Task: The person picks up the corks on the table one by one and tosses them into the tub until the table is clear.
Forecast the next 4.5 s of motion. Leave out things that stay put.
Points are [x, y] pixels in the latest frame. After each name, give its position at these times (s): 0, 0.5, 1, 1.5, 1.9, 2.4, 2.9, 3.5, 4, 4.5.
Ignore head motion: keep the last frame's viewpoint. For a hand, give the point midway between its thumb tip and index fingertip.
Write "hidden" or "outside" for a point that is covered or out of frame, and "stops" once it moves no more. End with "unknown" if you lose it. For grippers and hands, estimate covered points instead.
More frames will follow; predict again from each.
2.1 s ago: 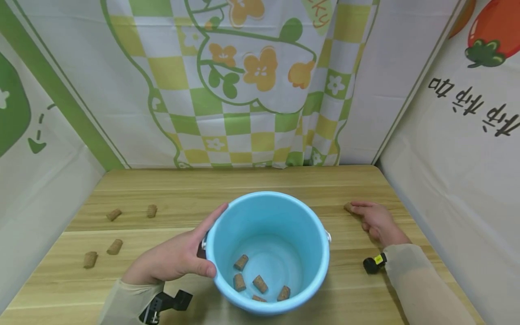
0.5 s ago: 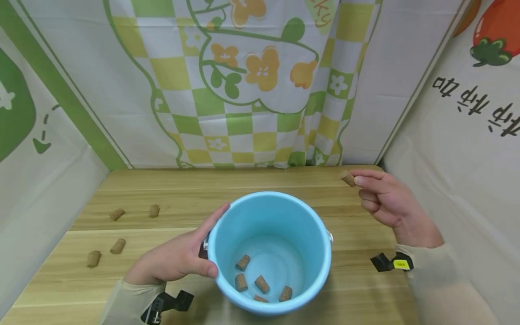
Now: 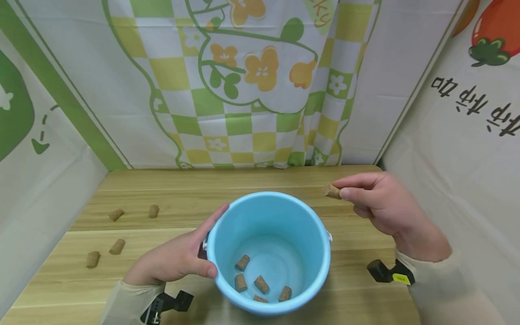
brown cork: [333, 191] [311, 209] [304, 215] [293, 271] stops
right hand: [328, 189] [307, 206] [300, 213] [298, 209] [308, 206] [310, 218] [304, 226] [305, 231] stops

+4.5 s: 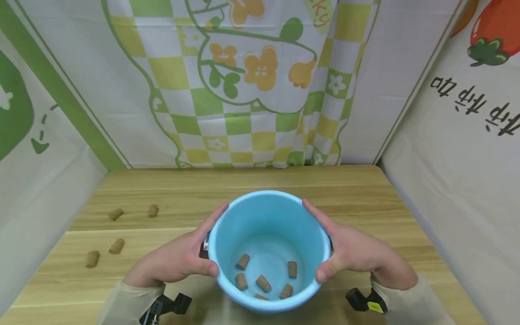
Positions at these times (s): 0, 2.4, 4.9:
brown cork: [93, 258] [93, 258] [86, 244]
left hand: [218, 230] [78, 243] [79, 246]

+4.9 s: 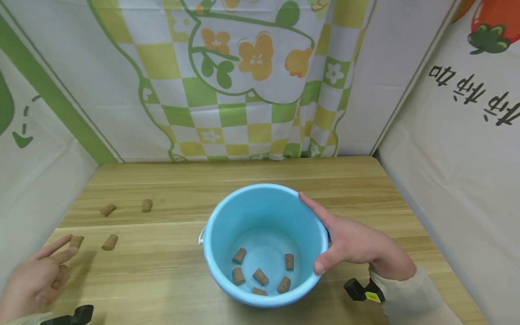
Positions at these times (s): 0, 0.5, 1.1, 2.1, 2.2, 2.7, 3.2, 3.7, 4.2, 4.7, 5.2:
brown cork: [76, 243] [91, 222] [140, 193] [212, 194] [216, 196] [234, 198] [278, 242] stops
left hand: [69, 244] [84, 218] [136, 188] [210, 192] [214, 194] [230, 196] [230, 196] [213, 196] [194, 193] [146, 184] [97, 186]

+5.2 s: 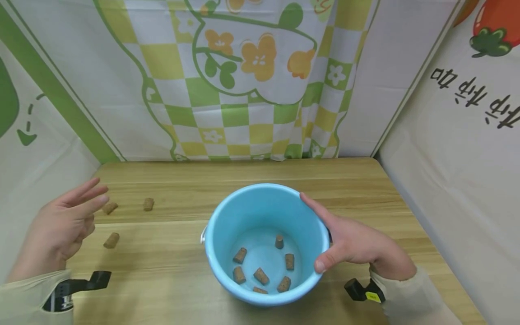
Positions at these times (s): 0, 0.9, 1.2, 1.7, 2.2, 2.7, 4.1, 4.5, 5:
brown cork: [111, 240] [111, 240] [111, 240] [111, 240] [115, 239] [118, 237] [125, 232] [131, 224] [142, 212]
left hand: [100, 184] [94, 223] [97, 230] [106, 231] [112, 235] [117, 226] [123, 228] [129, 219] [139, 208]

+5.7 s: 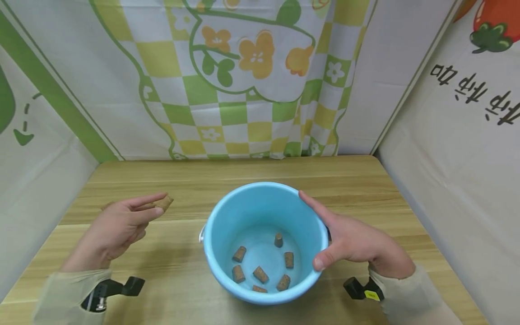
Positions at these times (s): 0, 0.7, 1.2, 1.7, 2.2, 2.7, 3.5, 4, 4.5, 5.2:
brown cork: [163, 204] [201, 198] [219, 198] [228, 198] [233, 198] [269, 270] stops
left hand: [162, 200] [198, 197] [216, 198] [224, 200] [228, 200] [229, 196] [198, 183] [155, 172] [112, 168] [90, 188]

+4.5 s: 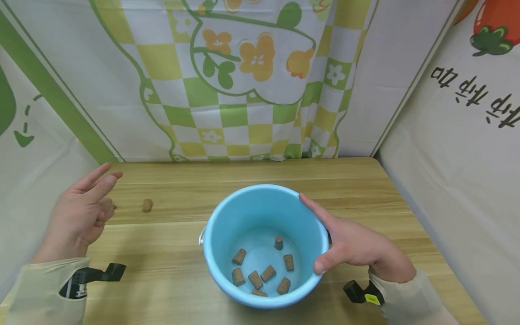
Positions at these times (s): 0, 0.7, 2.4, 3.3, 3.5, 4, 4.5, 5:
brown cork: [109, 209] [109, 209] [109, 209] [114, 208] [116, 210] [118, 211] [120, 210] [126, 196]
left hand: [112, 170] [90, 189] unknown

